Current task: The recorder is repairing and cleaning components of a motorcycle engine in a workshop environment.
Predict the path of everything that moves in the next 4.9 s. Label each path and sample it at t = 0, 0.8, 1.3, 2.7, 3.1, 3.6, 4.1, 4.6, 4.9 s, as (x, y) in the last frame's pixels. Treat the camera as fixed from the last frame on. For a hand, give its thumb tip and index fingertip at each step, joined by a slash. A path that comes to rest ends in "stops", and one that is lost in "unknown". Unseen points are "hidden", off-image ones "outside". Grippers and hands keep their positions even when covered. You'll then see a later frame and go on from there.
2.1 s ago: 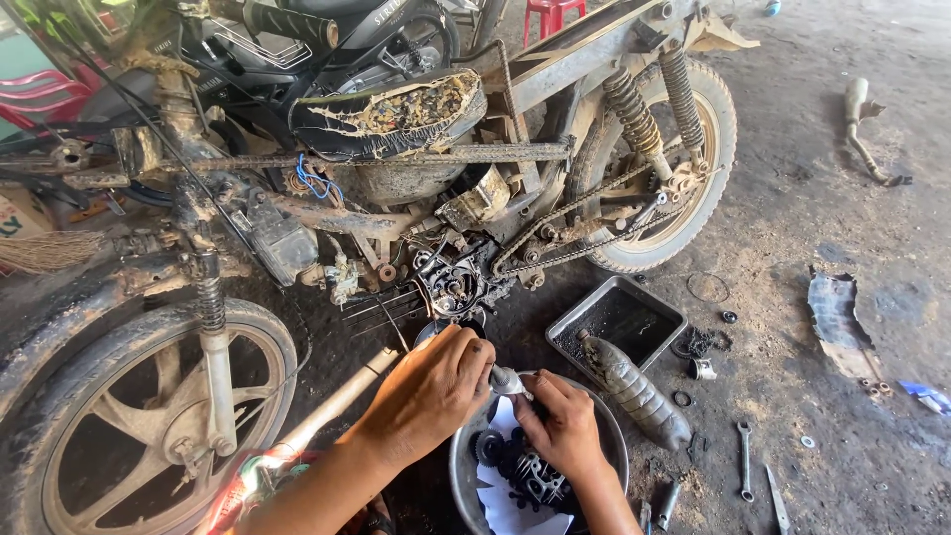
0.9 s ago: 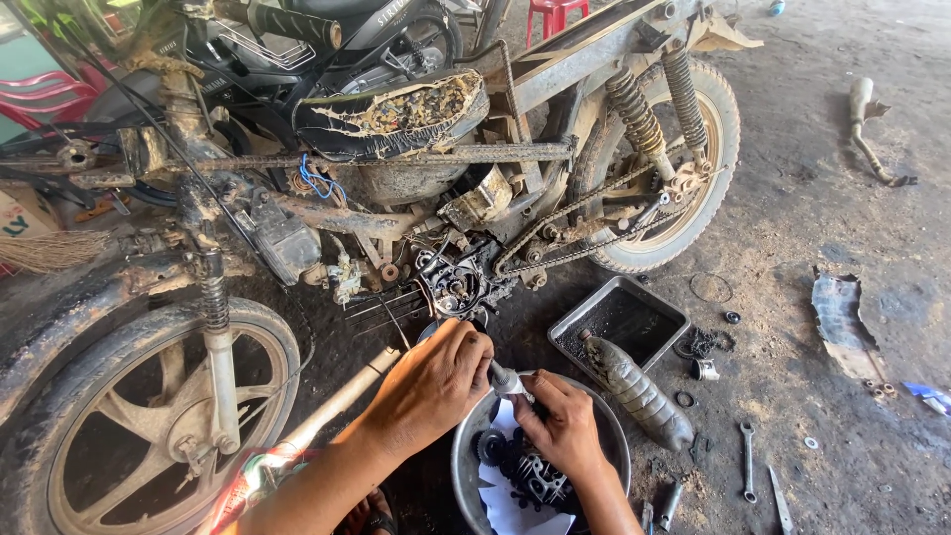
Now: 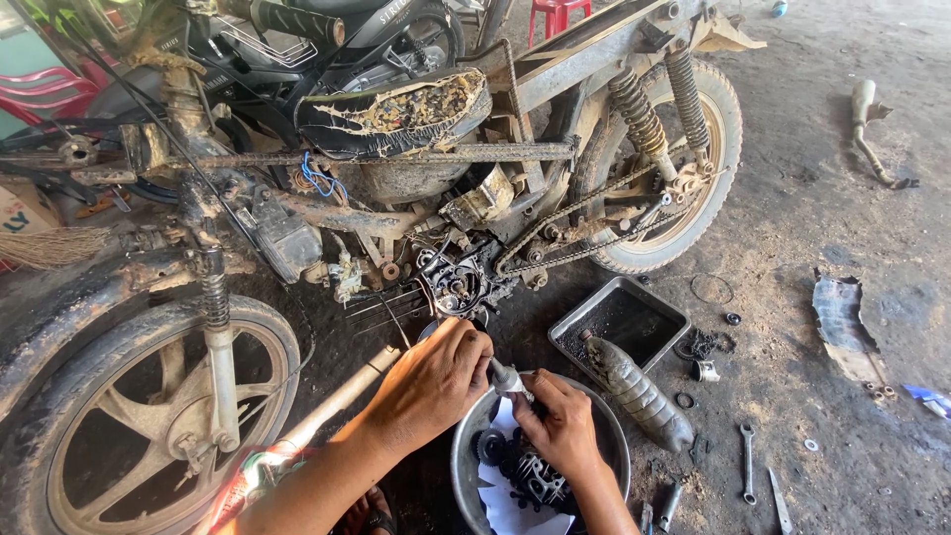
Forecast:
crumpled sealant tube with nozzle: (510, 380) (518, 383) (524, 384) (524, 386) (516, 392) (515, 402) (570, 357) (576, 351) (584, 345)
small metal engine cover plate: hidden hidden hidden hidden hidden hidden (522, 423) (515, 420) (499, 405)
left hand: (487, 370)/(481, 358) (472, 366)/(468, 349) (391, 386)/(393, 400) (501, 391)/(500, 377) (507, 411)/(502, 380) (505, 420)/(496, 397) (533, 422)/(530, 392) (501, 408)/(533, 403) (491, 359)/(531, 401)
right hand: (513, 398)/(519, 380) (521, 401)/(527, 388) (525, 398)/(529, 393) (520, 395)/(522, 393) (517, 402)/(521, 384) (510, 414)/(509, 405) (561, 372)/(554, 365) (573, 363)/(566, 350) (580, 360)/(589, 337)

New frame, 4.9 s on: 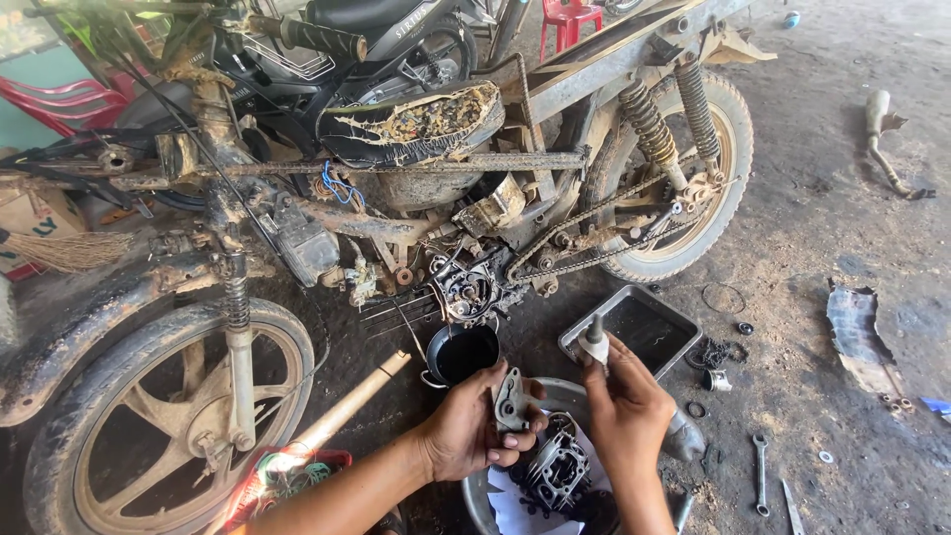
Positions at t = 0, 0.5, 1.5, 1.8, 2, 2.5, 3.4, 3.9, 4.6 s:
crumpled sealant tube with nozzle: (594, 345) (619, 350) (599, 384) (593, 386) (589, 387) (570, 399) (557, 407) (555, 405) (569, 395)
small metal engine cover plate: (510, 401) (504, 388) (523, 390) (523, 390) (523, 388) (521, 383) (509, 364) (507, 363) (515, 377)
left hand: (503, 356)/(541, 398) (481, 332)/(526, 384) (504, 342)/(535, 370) (507, 341)/(536, 366) (507, 341)/(536, 364) (504, 341)/(533, 362) (489, 331)/(513, 345) (478, 325)/(511, 337) (493, 334)/(522, 354)
right hand: (591, 359)/(600, 336) (617, 363)/(629, 345) (599, 385)/(609, 381) (595, 387)/(606, 382) (590, 387)/(600, 381) (567, 397)/(582, 391) (554, 403)/(568, 402) (555, 401)/(566, 399) (567, 394)/(584, 396)

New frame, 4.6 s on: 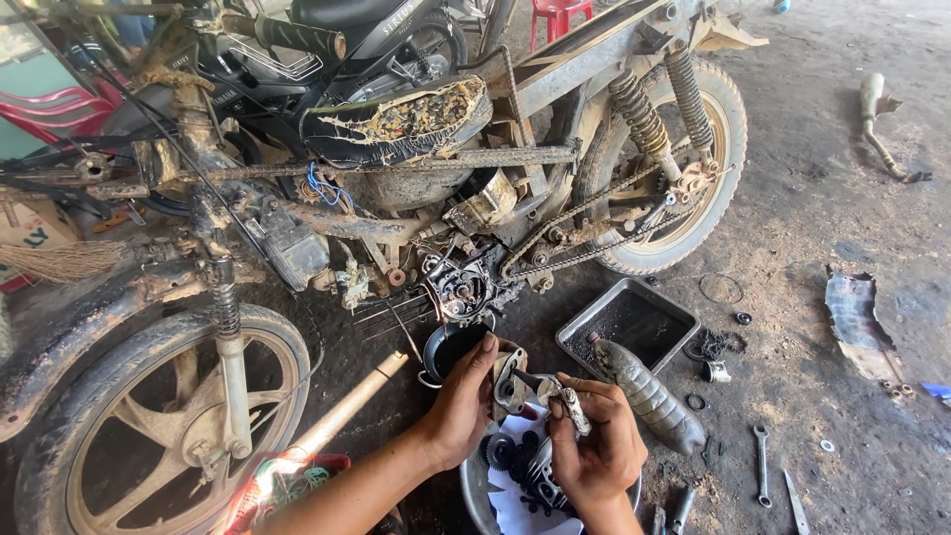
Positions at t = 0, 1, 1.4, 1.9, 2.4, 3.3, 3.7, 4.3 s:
crumpled sealant tube with nozzle: (562, 398) (574, 395) (571, 398) (569, 396) (545, 411) (545, 421) stops
small metal engine cover plate: (508, 380) (509, 390) (507, 392) (505, 388) (497, 367) (492, 366) stops
left hand: (485, 337)/(515, 356) (494, 345)/(524, 370) (491, 345)/(522, 365) (485, 339)/(519, 361) (470, 327)/(509, 349) (459, 321)/(504, 344) stops
right hand: (560, 397)/(577, 399) (573, 389)/(591, 392) (567, 392)/(586, 397) (567, 391)/(585, 394) (541, 412)/(559, 407) stops

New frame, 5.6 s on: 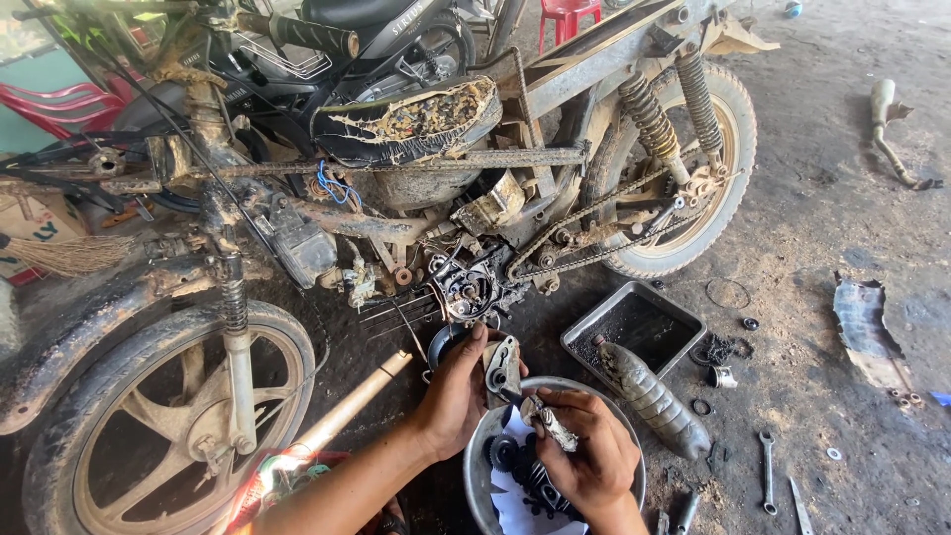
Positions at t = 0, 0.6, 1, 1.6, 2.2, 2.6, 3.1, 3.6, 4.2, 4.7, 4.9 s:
crumpled sealant tube with nozzle: (547, 419) (555, 410) (546, 419) (547, 417) (554, 410) (546, 417) (578, 396) (519, 426) (507, 433) (521, 420) (516, 422)
small metal engine cover plate: (501, 369) (512, 381) (511, 378) (512, 376) (513, 379) (504, 369) (503, 370) (502, 359) (488, 344) (495, 363) (494, 363)
left hand: (472, 325)/(514, 353) (496, 341)/(516, 364) (496, 341)/(518, 364) (496, 340)/(520, 362) (497, 341)/(520, 363) (480, 331)/(509, 351) (473, 329)/(511, 349) (484, 331)/(502, 338) (456, 320)/(482, 321) (468, 320)/(495, 342) (470, 320)/(495, 341)
right hand: (540, 422)/(557, 413) (549, 409)/(570, 408) (537, 421)/(558, 413) (538, 420)/(560, 414) (549, 408)/(569, 406) (538, 416)/(556, 411) (575, 394)/(585, 389) (507, 437)/(518, 414) (495, 444)/(503, 422) (511, 430)/(520, 401) (508, 436)/(523, 414)

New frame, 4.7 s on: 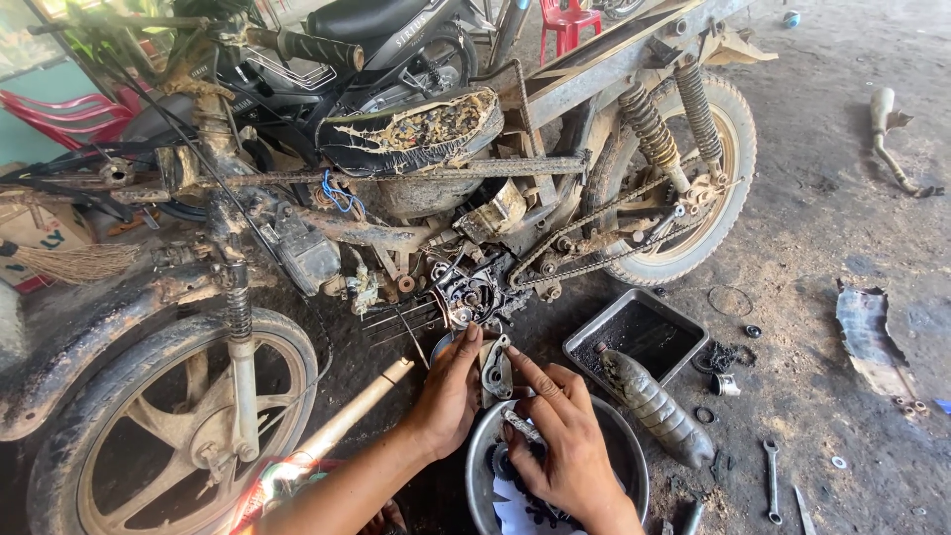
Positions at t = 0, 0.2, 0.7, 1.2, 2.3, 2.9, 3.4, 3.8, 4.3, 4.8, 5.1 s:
crumpled sealant tube with nozzle: (520, 427) (515, 429) (510, 435) (505, 436) (516, 424) (617, 393) (628, 464) hidden hidden hidden hidden
small metal engine cover plate: (495, 370) (494, 369) (483, 358) (479, 354) (495, 378) (486, 381) (499, 392) (512, 391) stops
left hand: (469, 327)/(495, 349) (471, 327)/(496, 348) (458, 319)/(486, 332) (450, 317)/(479, 330) (479, 331)/(504, 353) (471, 340)/(491, 361) (485, 344)/(517, 375) (497, 350)/(523, 372) (492, 346)/(522, 370) (491, 345)/(516, 374) (493, 343)/(512, 370)
right hand: (511, 437)/(520, 408) (508, 443)/(523, 420) (507, 450)/(513, 424) (500, 452)/(501, 420) (509, 433)/(516, 410) (620, 398)/(624, 401) (624, 462)/(637, 463) (602, 421)/(608, 420) (540, 435)/(549, 429) (518, 438)/(528, 430) (516, 448)/(532, 436)

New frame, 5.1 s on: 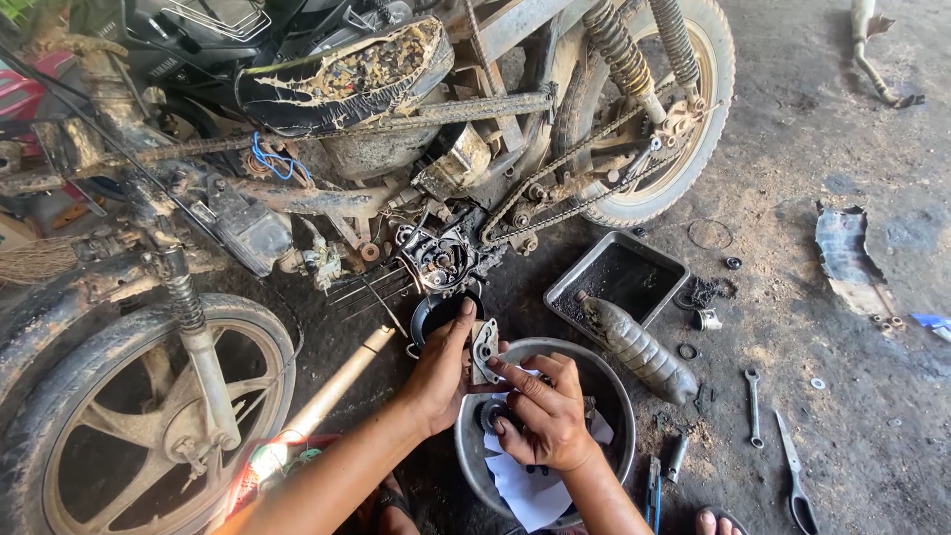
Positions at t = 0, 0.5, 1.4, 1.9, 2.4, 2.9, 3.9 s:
small metal engine cover plate: (484, 352) (476, 350) (553, 369) (599, 419) (584, 430) stops
engine cylinder head: (547, 430) (547, 430) (547, 430) (556, 422) (563, 405) (570, 404) (571, 407)
left hand: (464, 305)/(487, 331) (454, 302)/(483, 332) (541, 322)/(547, 349) (554, 417)/(542, 396) (552, 402)/(538, 396) (560, 404)/(543, 403) (563, 406)/(544, 408)
right hand: (495, 417)/(511, 402) (494, 428)/(511, 414) (595, 345)/(541, 338) (622, 412)/(606, 397) (589, 422)/(592, 418) stops

